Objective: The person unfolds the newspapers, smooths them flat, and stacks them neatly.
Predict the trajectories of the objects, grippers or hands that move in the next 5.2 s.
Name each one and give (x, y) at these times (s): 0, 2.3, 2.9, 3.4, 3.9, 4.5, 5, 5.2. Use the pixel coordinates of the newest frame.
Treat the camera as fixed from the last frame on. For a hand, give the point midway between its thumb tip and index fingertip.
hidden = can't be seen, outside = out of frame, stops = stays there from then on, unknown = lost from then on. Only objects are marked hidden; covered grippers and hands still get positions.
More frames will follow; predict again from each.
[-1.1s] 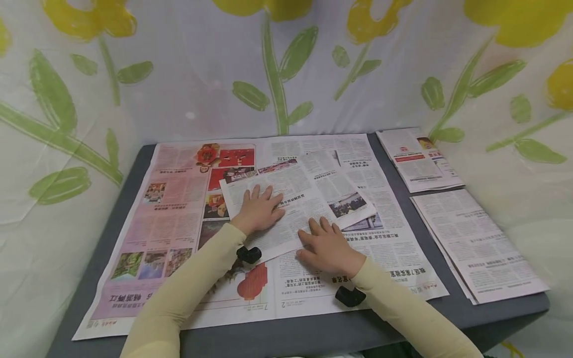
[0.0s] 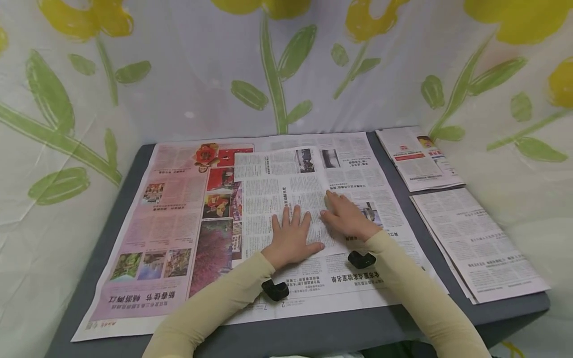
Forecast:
newspaper with city skyline photos: (283, 201) (261, 209) (271, 207) (268, 208) (253, 225) (263, 218) stops
left hand: (311, 227) (140, 184) (283, 191) (277, 191) (247, 202) unknown
right hand: (318, 200) (307, 222) (244, 260) (250, 264) (292, 251) (307, 219) (306, 219) (296, 216)

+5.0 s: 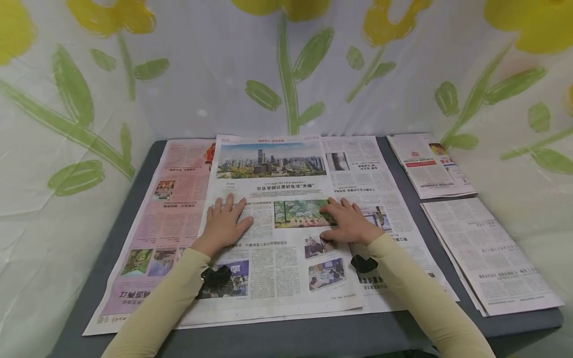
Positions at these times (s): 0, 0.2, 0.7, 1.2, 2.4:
left hand: (242, 207) (213, 208) (202, 209) (202, 210) (192, 204)
right hand: (315, 222) (305, 218) (221, 245) unknown

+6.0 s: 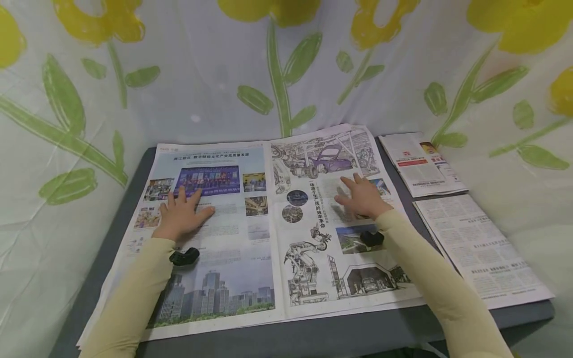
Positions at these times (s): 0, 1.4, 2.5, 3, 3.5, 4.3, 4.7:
newspaper with red and orange page: (479, 247) (479, 247) (479, 247) (465, 240) (450, 222) (405, 172) (286, 183)

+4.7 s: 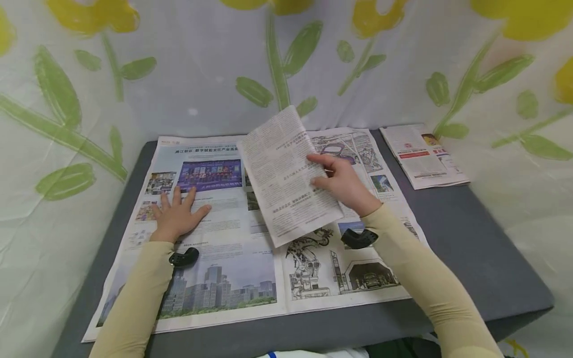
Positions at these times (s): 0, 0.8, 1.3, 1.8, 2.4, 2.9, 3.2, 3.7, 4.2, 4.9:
newspaper with red and orange page: (288, 177) (302, 196) (303, 197) (302, 195) (302, 194) (317, 189) (328, 194) (332, 196) (329, 199) (324, 199)
right hand: (306, 170) (317, 194) (314, 195) (274, 216) (278, 212) (353, 185) (378, 196) (404, 204) (391, 205) (322, 238)

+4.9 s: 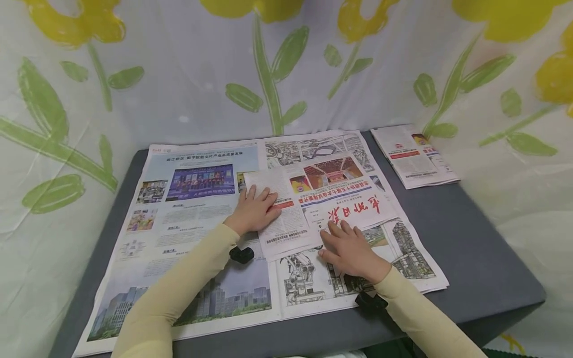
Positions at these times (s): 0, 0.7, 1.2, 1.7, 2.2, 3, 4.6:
newspaper with red and orange page: (315, 202) (293, 196) (292, 194) (293, 195) (291, 195) (288, 195) (259, 199)
left hand: (274, 202) (278, 240) (286, 248) (304, 233) (318, 221) (241, 188) unknown
right hand: (315, 241) (320, 204) (321, 199) (338, 205) (341, 208) (342, 206) (342, 221)

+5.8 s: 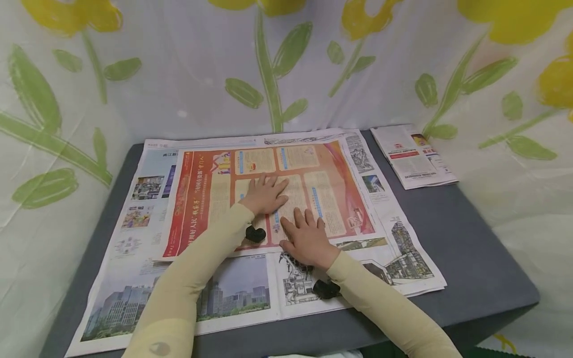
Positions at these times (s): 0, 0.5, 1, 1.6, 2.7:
newspaper with red and orange page: (269, 199) (263, 213) (277, 225) (283, 216) (283, 215)
left hand: (283, 188) (274, 196) (269, 217) (278, 211) (331, 235)
right hand: (275, 229) (290, 230) (306, 213) (311, 196) (345, 200)

